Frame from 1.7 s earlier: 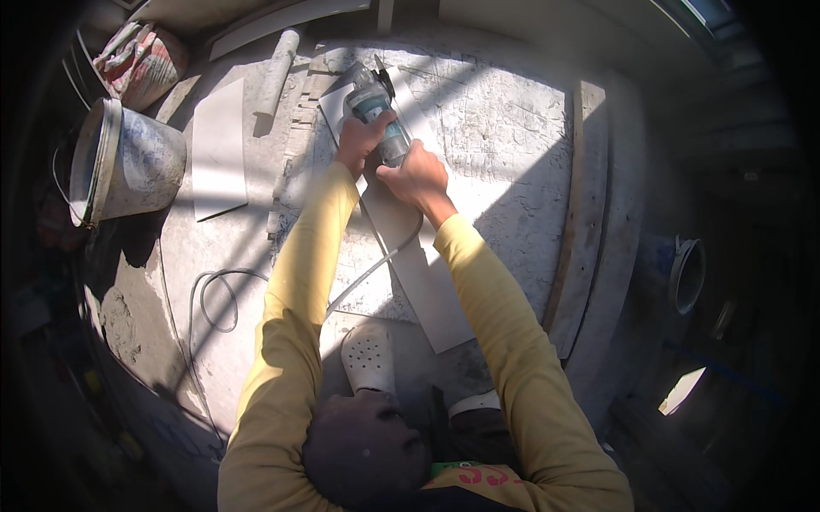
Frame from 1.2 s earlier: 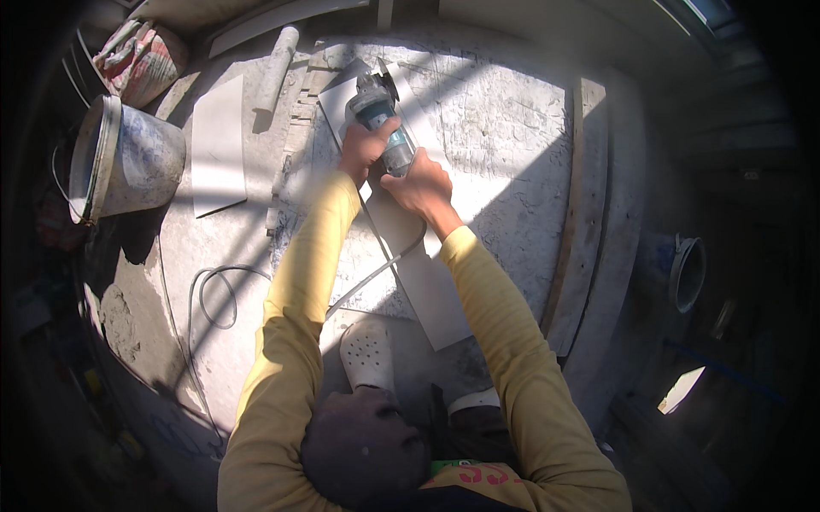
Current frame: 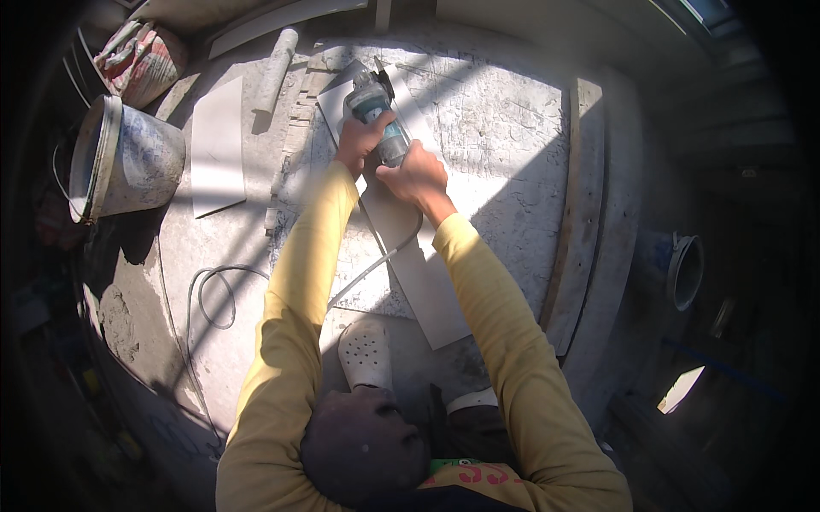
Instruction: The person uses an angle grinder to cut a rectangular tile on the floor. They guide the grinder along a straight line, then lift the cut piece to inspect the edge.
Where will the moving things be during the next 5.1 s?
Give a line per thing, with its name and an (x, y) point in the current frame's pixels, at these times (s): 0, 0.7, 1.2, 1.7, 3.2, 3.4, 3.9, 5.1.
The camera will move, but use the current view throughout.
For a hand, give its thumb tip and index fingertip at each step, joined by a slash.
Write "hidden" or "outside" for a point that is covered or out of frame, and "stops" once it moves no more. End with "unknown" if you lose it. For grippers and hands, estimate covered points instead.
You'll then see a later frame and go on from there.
teal and grey angle grinder: (378, 114) (383, 127) (379, 119) (384, 131) (387, 141) (388, 140) (382, 125) (391, 145)
left hand: (390, 112)/(385, 120) (397, 128)/(391, 133) (393, 117)/(390, 125) (400, 131)/(392, 132) (401, 139)/(393, 143) (403, 142)/(395, 146) (397, 124)/(392, 130) (407, 147)/(397, 156)
right hand: (382, 172)/(410, 158) (387, 189)/(416, 172) (384, 176)/(414, 162) (388, 193)/(418, 178) (391, 202)/(422, 188) (392, 202)/(423, 188) (387, 185)/(417, 171) (397, 207)/(427, 192)

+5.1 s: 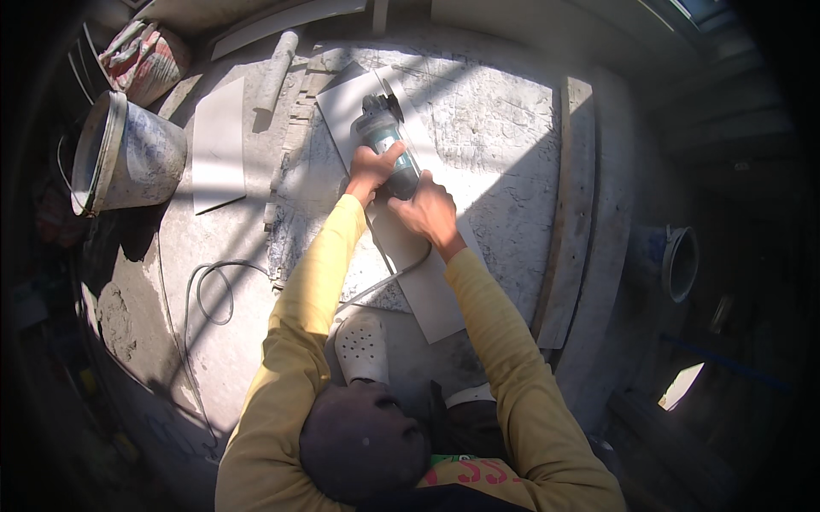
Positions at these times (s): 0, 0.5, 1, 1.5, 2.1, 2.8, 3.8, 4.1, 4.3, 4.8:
teal and grey angle grinder: (387, 142) (380, 127) (387, 144) (387, 145) (384, 136) (392, 154) (388, 147) (393, 155) (395, 158) (387, 143)
left hand: (402, 144)/(393, 154) (394, 128)/(388, 133) (404, 145)/(395, 157) (405, 148)/(394, 161) (400, 137)/(393, 144) (409, 156)/(396, 172) (405, 149)/(395, 163) (408, 158)/(395, 173) (411, 162)/(397, 175) (402, 144)/(395, 156)
right hand: (393, 202)/(422, 188) (387, 185)/(415, 173) (395, 204)/(425, 189) (396, 207)/(425, 191) (392, 195)/(421, 182) (399, 215)/(429, 197) (396, 208)/(425, 192) (399, 216)/(428, 200) (401, 220)/(430, 205) (394, 202)/(424, 188)

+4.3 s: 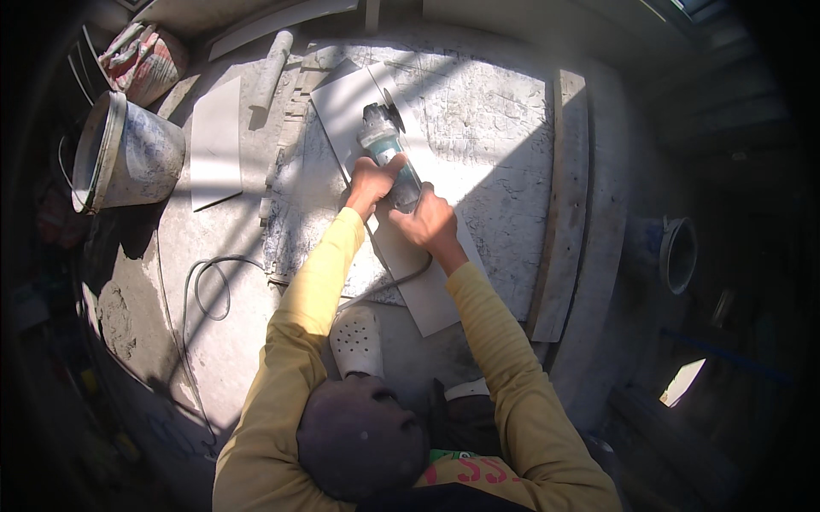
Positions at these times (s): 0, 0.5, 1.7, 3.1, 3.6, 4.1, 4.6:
teal and grey angle grinder: (388, 152) (380, 137) (391, 159) (386, 151) (383, 142) (389, 157) (391, 161)
left hand: (403, 156)/(390, 170) (395, 138)/(388, 150) (408, 163)/(392, 177) (402, 154)/(391, 168) (396, 144)/(388, 157) (406, 160)/(392, 172) (408, 165)/(394, 175)
right hand: (393, 213)/(423, 198) (387, 196)/(417, 182) (397, 220)/(425, 207) (393, 212)/(419, 199) (390, 201)/(418, 187) (396, 218)/(424, 205) (398, 222)/(423, 210)

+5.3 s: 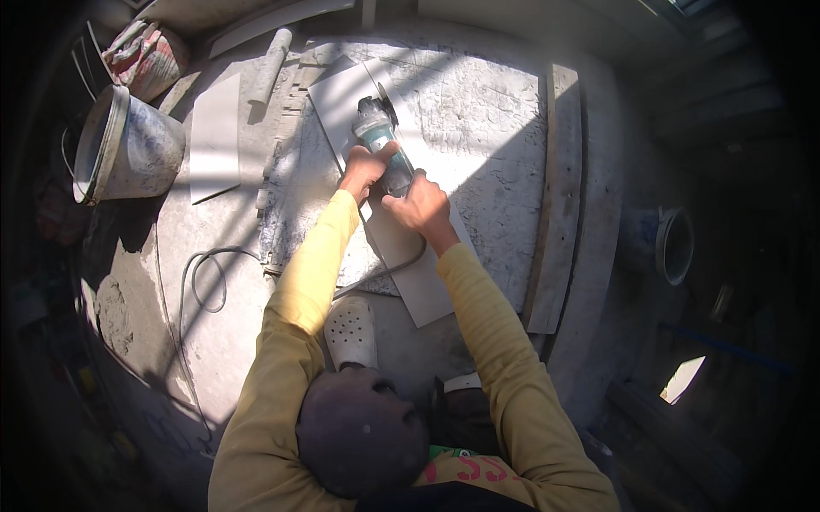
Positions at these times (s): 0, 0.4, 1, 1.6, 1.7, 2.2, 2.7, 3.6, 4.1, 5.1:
teal and grey angle grinder: (382, 142) (386, 153) (384, 148) (384, 148) (386, 152) (392, 164) (389, 160) (388, 157) (385, 151) (393, 166)
left hand: (396, 142)/(386, 156) (404, 157)/(391, 164) (401, 153)/(387, 163) (401, 151)/(388, 160) (403, 157)/(389, 161) (410, 168)/(399, 176) (407, 164)/(395, 168) (407, 159)/(395, 163) (402, 152)/(392, 159) (410, 172)/(399, 179)
right hand: (387, 199)/(414, 186) (393, 214)/(418, 202) (391, 207)/(418, 196) (392, 207)/(419, 197) (393, 212)/(419, 201) (397, 226)/(424, 207) (395, 222)/(421, 206) (396, 218)/(420, 205) (393, 210)/(420, 198) (399, 228)/(426, 210)

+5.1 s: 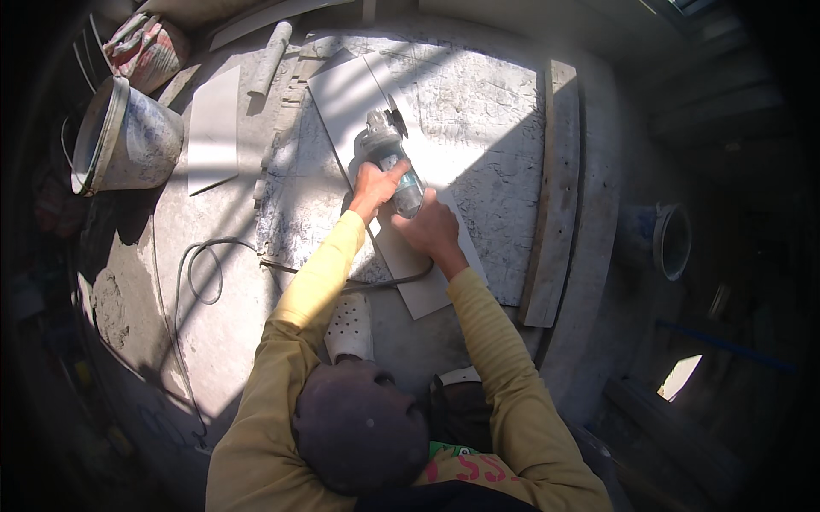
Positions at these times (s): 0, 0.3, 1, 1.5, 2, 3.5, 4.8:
teal and grey angle grinder: (391, 157) (386, 148) (393, 162) (394, 163) (387, 147) (391, 156) (398, 177)
left hand: (408, 163)/(397, 171) (404, 152)/(392, 157) (411, 168)/(400, 181) (411, 169)/(401, 180) (405, 152)/(395, 155) (408, 161)/(398, 169) (416, 183)/(402, 200)
right hand: (396, 219)/(424, 202) (394, 209)/(418, 196) (399, 225)/(427, 207) (400, 225)/(426, 207) (394, 208)/(419, 196) (397, 218)/(424, 201) (402, 241)/(430, 223)

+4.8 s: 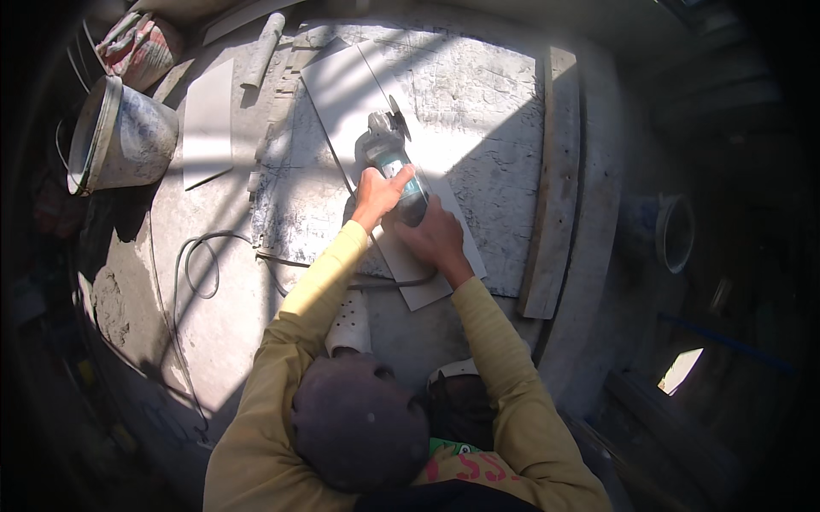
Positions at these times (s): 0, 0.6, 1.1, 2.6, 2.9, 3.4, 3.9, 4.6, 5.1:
teal and grey angle grinder: (393, 163) (386, 142) (393, 158) (392, 152) (396, 161) (392, 152) (398, 168) (398, 170) (393, 154)
left hand: (412, 168)/(398, 186) (403, 145)/(395, 157) (411, 164)/(398, 180) (408, 156)/(399, 170) (410, 167)/(400, 182) (410, 157)/(400, 171) (417, 174)/(402, 190) (417, 176)/(404, 191) (410, 158)/(401, 173)
right hand: (398, 227)/(427, 208) (393, 204)/(421, 187) (397, 221)/(428, 201) (397, 215)/(426, 196) (401, 224)/(429, 204) (398, 216)/(427, 197) (404, 233)/(434, 210) (406, 234)/(434, 215) (399, 218)/(428, 197)

